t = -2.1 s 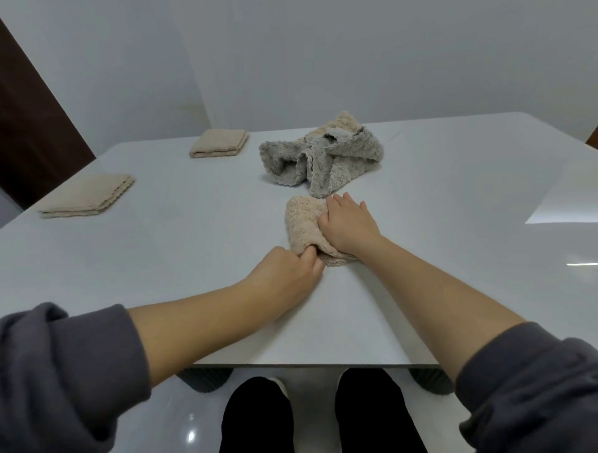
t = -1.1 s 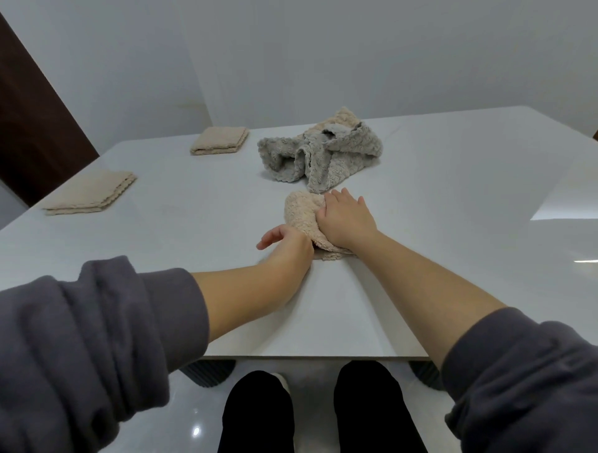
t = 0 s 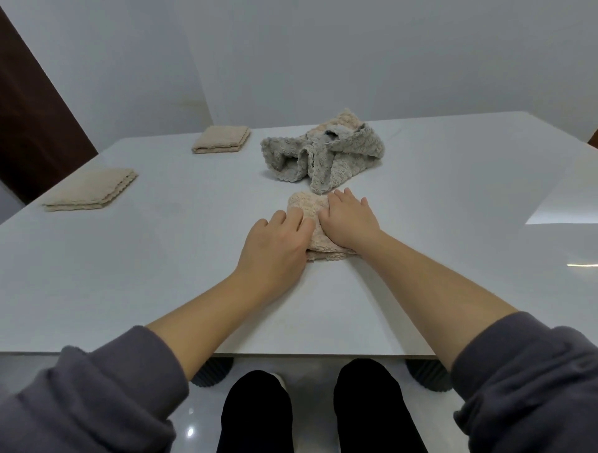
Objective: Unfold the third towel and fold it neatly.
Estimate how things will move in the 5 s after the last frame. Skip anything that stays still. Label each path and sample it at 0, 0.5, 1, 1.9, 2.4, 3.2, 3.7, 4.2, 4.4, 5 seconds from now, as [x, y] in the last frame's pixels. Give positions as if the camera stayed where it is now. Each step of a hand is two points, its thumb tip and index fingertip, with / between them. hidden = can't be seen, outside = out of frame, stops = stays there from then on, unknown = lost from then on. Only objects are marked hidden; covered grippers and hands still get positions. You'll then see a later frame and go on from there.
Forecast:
beige textured towel: [318, 226] [323, 231] [322, 231] [332, 255] [332, 249] [324, 254] [311, 242] [299, 232] [306, 234] [309, 233]
left hand: [286, 249]/[294, 240] [314, 216]/[311, 188] [310, 223]/[303, 200] [299, 245]/[293, 245] [295, 245]/[294, 237] [292, 240]/[291, 235] [285, 213]/[280, 218] [273, 204]/[269, 180] [295, 220]/[290, 197] [282, 205]/[254, 194]
right hand: [326, 208]/[333, 196] [327, 208]/[332, 190] [327, 204]/[331, 182] [321, 218]/[306, 201] [317, 214]/[303, 206] [318, 221]/[309, 204] [317, 212]/[325, 198] [301, 212]/[303, 189] [304, 218]/[302, 195] [321, 208]/[323, 184]

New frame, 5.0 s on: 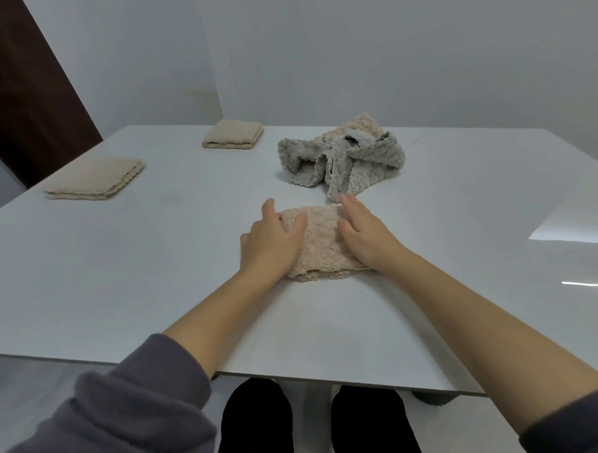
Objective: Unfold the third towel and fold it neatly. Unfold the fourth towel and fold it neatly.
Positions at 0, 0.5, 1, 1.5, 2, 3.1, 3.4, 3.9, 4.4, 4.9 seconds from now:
beige textured towel: [323, 243] [325, 225] [357, 210] [451, 183] [439, 143] [424, 138] [431, 139] stops
beige textured towel: [356, 126] [356, 126] [356, 126] [356, 126] [356, 126] [356, 126] [356, 126] [350, 140] [355, 157] [342, 200]
grey textured towel: [342, 163] [342, 163] [342, 163] [342, 163] [342, 163] [342, 163] [336, 171] [277, 158] [254, 150] [250, 155]
left hand: [300, 214]/[270, 199] [303, 202]/[299, 199] [338, 206]/[334, 206] [432, 177]/[436, 182] [413, 139]/[405, 126] [415, 133]/[408, 132] [366, 181]/[369, 159] [263, 183]/[293, 180] [255, 187]/[271, 165] [298, 218]/[310, 199]
right hand: [340, 218]/[341, 192] [342, 202]/[360, 182] [377, 197]/[374, 195] [469, 169]/[466, 170] [457, 139]/[460, 125] [436, 127]/[431, 116] [391, 146]/[381, 134] [357, 167]/[344, 149] [344, 173]/[347, 179] [361, 220]/[359, 226]

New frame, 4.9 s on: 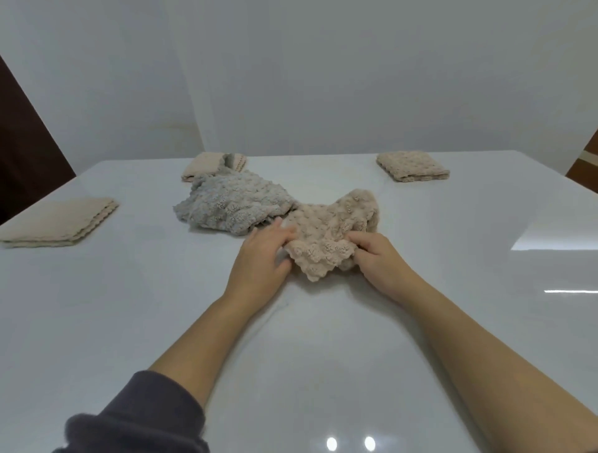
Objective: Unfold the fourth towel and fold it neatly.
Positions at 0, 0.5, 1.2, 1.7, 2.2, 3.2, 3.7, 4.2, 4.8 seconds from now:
beige textured towel: [332, 234] [316, 241] [307, 204] [311, 237] [326, 341] [321, 315] [317, 312] [322, 315] [322, 315]
left hand: [286, 256]/[299, 235] [287, 246]/[293, 246] [225, 197]/[222, 199] [201, 239]/[223, 228] [256, 309]/[254, 329] [305, 256]/[304, 232] [266, 254]/[251, 227] [299, 273]/[292, 237] [266, 309]/[253, 272]
right hand: [354, 255]/[353, 262] [348, 260]/[333, 222] [379, 157]/[379, 189] [405, 196]/[389, 206] [424, 283]/[413, 314] [313, 256]/[312, 233] [350, 251]/[356, 229] [343, 245]/[343, 214] [362, 295]/[362, 264]

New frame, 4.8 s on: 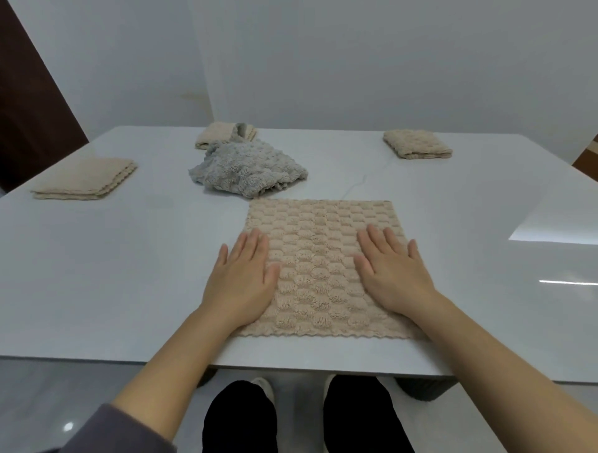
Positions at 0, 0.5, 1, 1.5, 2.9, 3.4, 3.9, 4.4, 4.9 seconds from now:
beige textured towel: [320, 265] [320, 265] [320, 265] [320, 265] [325, 269] [322, 252] [325, 245] [325, 244] [319, 244]
left hand: [275, 258]/[263, 228] [272, 260]/[260, 230] [332, 266]/[317, 228] [293, 283]/[278, 245] [234, 270]/[239, 275] [247, 223]/[247, 231] [256, 212]/[247, 206] [241, 222]/[249, 197] [303, 239]/[299, 211]
right hand: [359, 252]/[362, 227] [306, 273]/[310, 240] [358, 275]/[364, 244] [372, 283]/[378, 250] [417, 267]/[416, 272] [398, 228]/[398, 233] [395, 218]/[392, 211] [402, 218]/[395, 208] [342, 245]/[343, 217]

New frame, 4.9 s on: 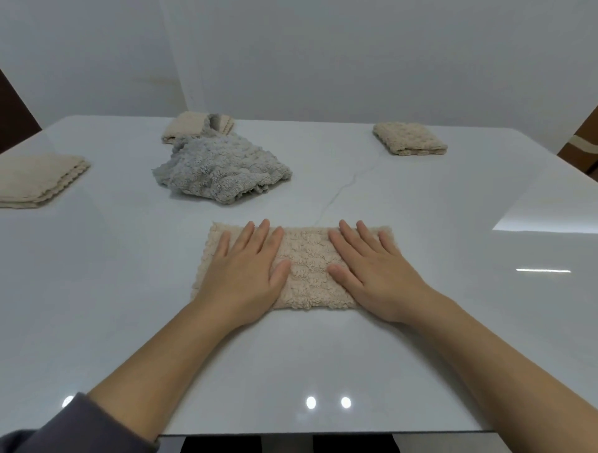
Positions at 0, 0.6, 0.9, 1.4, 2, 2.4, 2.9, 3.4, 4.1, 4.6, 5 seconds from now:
beige textured towel: [306, 267] [295, 267] [301, 268] [305, 261] [299, 263] [310, 267] [305, 282] [305, 282] [305, 282] [305, 282] [286, 281]
left hand: [287, 258]/[282, 221] [263, 243]/[256, 220] [249, 222]/[249, 223] [246, 229]/[239, 230] [217, 223]/[228, 200] [273, 254]/[265, 220] [256, 253]/[258, 220] [309, 243]/[300, 208] [240, 246]/[223, 219] [205, 238]/[191, 243] [227, 246]/[216, 244]
right hand: [333, 263]/[333, 226] [306, 248]/[302, 223] [349, 226]/[348, 226] [356, 224]/[358, 227] [368, 222]/[362, 211] [378, 222]/[372, 199] [302, 257]/[310, 225] [346, 254]/[359, 226] [349, 252]/[362, 225] [293, 254]/[304, 221] [282, 256]/[294, 222]

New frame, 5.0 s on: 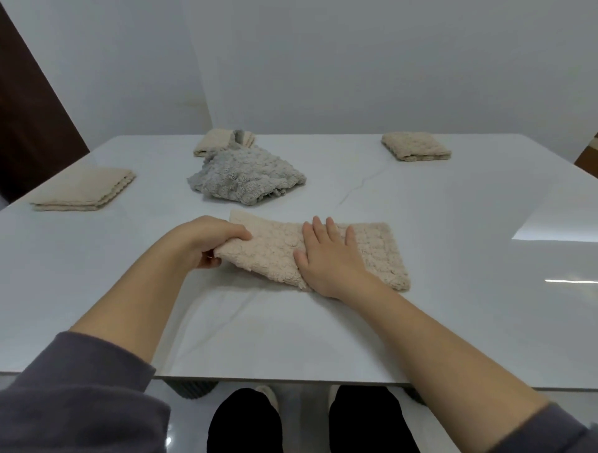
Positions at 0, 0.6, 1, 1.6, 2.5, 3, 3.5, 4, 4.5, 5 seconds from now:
beige textured towel: [301, 253] [324, 255] [317, 249] [290, 257] [336, 247] [360, 249] [358, 256] [355, 250] [335, 241] [279, 231]
left hand: [252, 237]/[242, 236] [302, 226]/[313, 208] [258, 215]/[254, 204] [235, 240]/[222, 250] [299, 204]/[307, 197] [339, 244]/[325, 214] [344, 255]/[325, 224] [368, 283]/[355, 244] [337, 272]/[335, 252] [208, 227]/[207, 216]
right hand: [298, 246]/[308, 219] [336, 218]/[318, 221] [319, 203]/[300, 207] [267, 251]/[273, 223] [365, 191]/[316, 212] [346, 205]/[328, 224] [355, 203]/[348, 185] [368, 226]/[372, 225] [358, 214]/[360, 216] [310, 223]/[309, 216]

